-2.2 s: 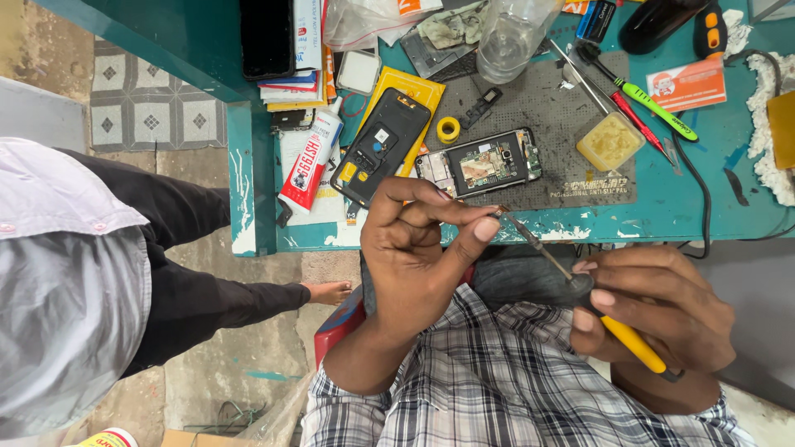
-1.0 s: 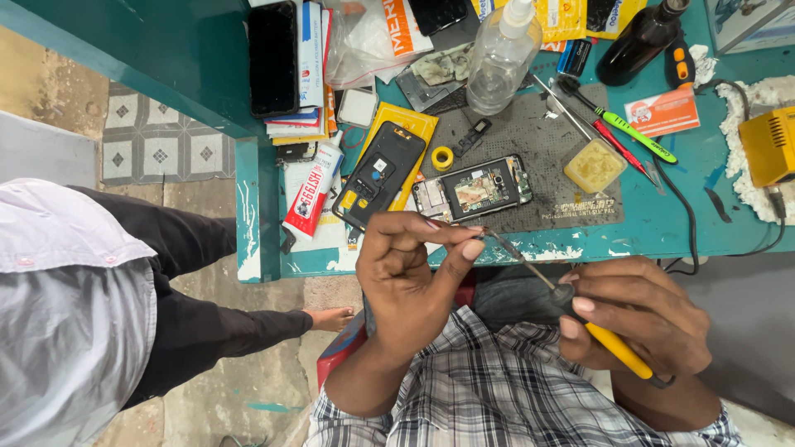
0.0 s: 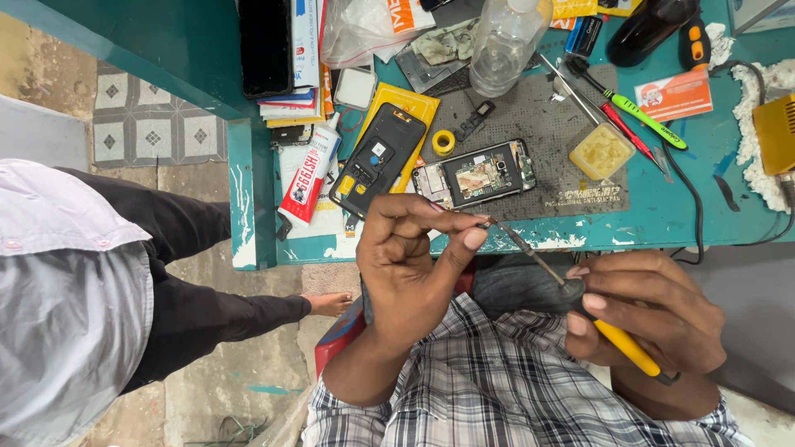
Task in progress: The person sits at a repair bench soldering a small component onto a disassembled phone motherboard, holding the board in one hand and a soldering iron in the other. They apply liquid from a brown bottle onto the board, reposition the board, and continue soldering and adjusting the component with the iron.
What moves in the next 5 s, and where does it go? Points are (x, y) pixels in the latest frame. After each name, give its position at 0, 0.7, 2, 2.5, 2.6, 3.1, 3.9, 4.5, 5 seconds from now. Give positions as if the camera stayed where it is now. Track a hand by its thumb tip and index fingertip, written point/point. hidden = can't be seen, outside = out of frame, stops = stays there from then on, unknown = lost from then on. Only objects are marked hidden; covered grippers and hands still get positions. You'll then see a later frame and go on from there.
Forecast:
yellow-handled soldering iron: (578, 296) (577, 298) (572, 295) (585, 291) (591, 292) (657, 256) (533, 230) (545, 236) (642, 210)
tiny phone component: (484, 223) (489, 228) (491, 226) (486, 220) (479, 225) (435, 203) (492, 252) (495, 253) (443, 192)
left hand: (474, 234)/(434, 211) (476, 238)/(437, 213) (477, 240)/(433, 215) (472, 233)/(429, 209) (463, 235)/(425, 213) (425, 213)/(432, 203) (472, 256)/(475, 247) (480, 262)/(480, 246) (439, 201)/(436, 189)
right hand: (561, 309)/(593, 295) (560, 308)/(592, 296) (556, 309)/(589, 294) (571, 302)/(600, 288) (580, 299)/(610, 286) (679, 263)/(671, 253) (505, 265)/(531, 231) (510, 266)/(540, 234) (577, 232)/(639, 207)

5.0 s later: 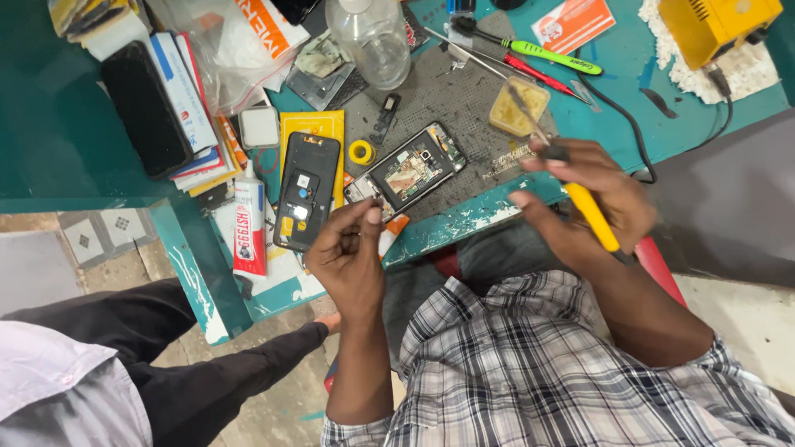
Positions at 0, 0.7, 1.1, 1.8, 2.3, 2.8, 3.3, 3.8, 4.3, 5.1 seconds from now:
yellow-handled soldering iron: (562, 165) (540, 222) (534, 259) (509, 299) (504, 301) (511, 301) (509, 302) (508, 304) (509, 302) (502, 298)
tiny phone component: (378, 202) (406, 215) (391, 236) (392, 258) (392, 262) (399, 262) stops
left hand: (377, 213)/(370, 202) (401, 231)/(391, 217) (397, 250)/(376, 242) (401, 270)/(379, 272) (401, 273)/(380, 276) (403, 276)/(383, 276) (405, 278)/(383, 277) (405, 278)/(383, 278) (402, 268)/(381, 271) (408, 272)/(386, 276)
right hand: (512, 203)/(554, 166) (570, 253)/(549, 221) (529, 276)/(555, 246) (506, 324)/(528, 298) (499, 332)/(520, 302) (506, 330)/(528, 297) (506, 326)/(525, 298) (502, 330)/(527, 300) (504, 321)/(526, 300) (497, 315)/(517, 295)

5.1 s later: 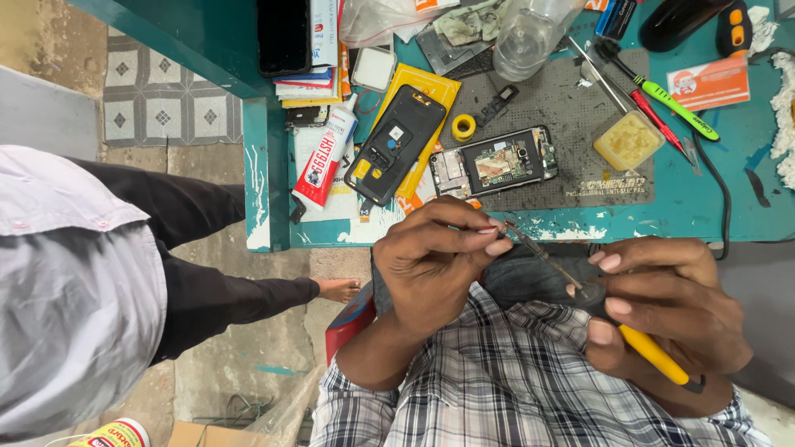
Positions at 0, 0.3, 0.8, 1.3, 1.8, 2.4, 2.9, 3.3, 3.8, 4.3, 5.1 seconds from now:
yellow-handled soldering iron: (596, 300) (595, 301) (595, 303) (613, 303) (601, 302) (600, 301) (601, 304) outside outside hidden hidden
tiny phone component: (504, 228) (502, 229) (497, 229) (497, 225) (502, 229) (502, 228) (492, 221) (424, 220) (419, 226) (419, 229) (502, 251)
left hand: (504, 246)/(489, 240) (501, 245)/(487, 240) (497, 245)/(482, 240) (490, 239)/(477, 226) (493, 242)/(483, 229) (491, 241)/(482, 231) (485, 236)/(474, 228) (419, 224)/(411, 216) (414, 229)/(408, 219) (415, 233)/(408, 222) (490, 261)/(487, 248)
right hand: (583, 316)/(617, 302) (579, 324)/(617, 302) (579, 325)/(616, 304) (597, 320)/(632, 304) (585, 318)/(621, 303) (585, 322)/(623, 303) (597, 317)/(640, 301) outside outside outside (539, 263)/(537, 242)

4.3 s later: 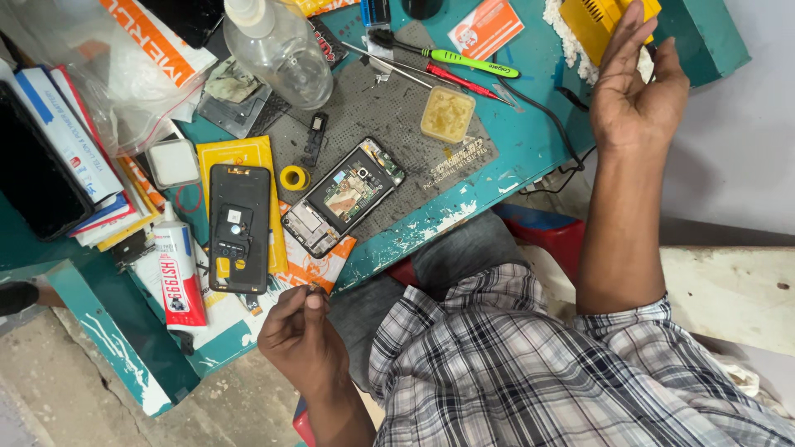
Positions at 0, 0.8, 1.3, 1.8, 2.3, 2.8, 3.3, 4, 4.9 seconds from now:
tiny phone component: (317, 292) (401, 268) (407, 265) (420, 198) (429, 187) (418, 199) (423, 182) (430, 181) (338, 262)
green phone motherboard: (349, 194) (349, 194) (349, 194) (349, 194) (358, 186) (355, 198) (349, 202) (348, 223) (341, 269)
left hand: (315, 297)/(302, 292) (396, 283)/(387, 273) (407, 274)/(406, 266) (370, 203)/(344, 182) (366, 200)/(335, 176) (358, 218)/(355, 210) (366, 215)/(331, 192) (342, 233)/(336, 227) (344, 264)/(339, 250)
right hand: (672, 35)/(633, 11) (435, 265)/(423, 249) (416, 267)/(408, 259) (420, 207)/(422, 189) (434, 197)/(437, 190) (424, 203)/(424, 198) (430, 188)/(430, 184) (434, 183)/(436, 182) (350, 259)/(343, 252)

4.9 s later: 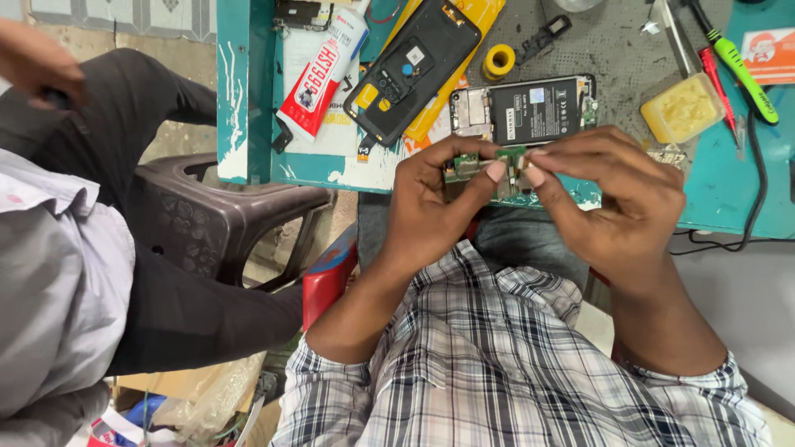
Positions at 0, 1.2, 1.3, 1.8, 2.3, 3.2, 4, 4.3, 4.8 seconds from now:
tiny phone component: (523, 163) (540, 172) (540, 173) (534, 183) (536, 189) (537, 193) (540, 182) hidden hidden
green phone motherboard: (487, 175) (501, 186) (501, 186) (498, 185) (498, 192) (500, 193) (507, 186) (513, 183) (514, 156)
left hand: (496, 172)/(499, 156) (519, 182)/(514, 168) (521, 180)/(516, 166) (517, 182)/(510, 169) (518, 192)/(516, 176) (519, 191)/(512, 179) (528, 186)/(525, 169) (528, 182)/(527, 162) (535, 160)/(535, 138)
right hand: (533, 168)/(544, 156) (556, 192)/(550, 170) (553, 192)/(545, 169) (546, 195)/(551, 174) (546, 189)/(558, 175) (540, 192)/(566, 180) (555, 189)/(563, 163) (550, 175)/(548, 149) (552, 147)/(543, 126)

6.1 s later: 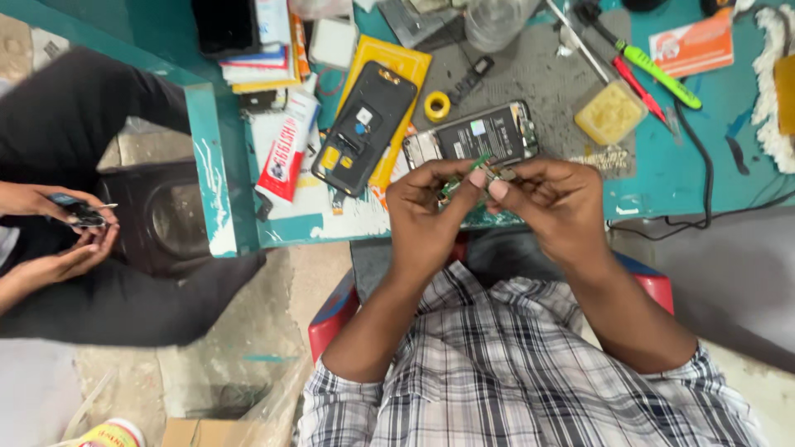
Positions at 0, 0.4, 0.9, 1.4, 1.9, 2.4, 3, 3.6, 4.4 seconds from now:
green phone motherboard: (478, 186) (485, 199) (503, 208) (503, 210) (513, 217) (527, 217) (524, 212) (526, 220) (498, 198)
left hand: (478, 180)/(474, 166) (487, 185)/(487, 181) (501, 198)/(498, 190) (506, 193)/(500, 185) (520, 227)/(512, 199) (524, 243)/(524, 219) (519, 240)/(518, 212) (519, 250)/(520, 218) (489, 203)/(487, 185)
right hand: (504, 192)/(509, 176) (509, 202)/(514, 187) (517, 201)/(521, 192) (522, 201)/(525, 192) (534, 203)/(529, 172) (536, 217)/(535, 206) (533, 206)/(524, 191) (528, 206)/(530, 205) (522, 201)/(521, 155)

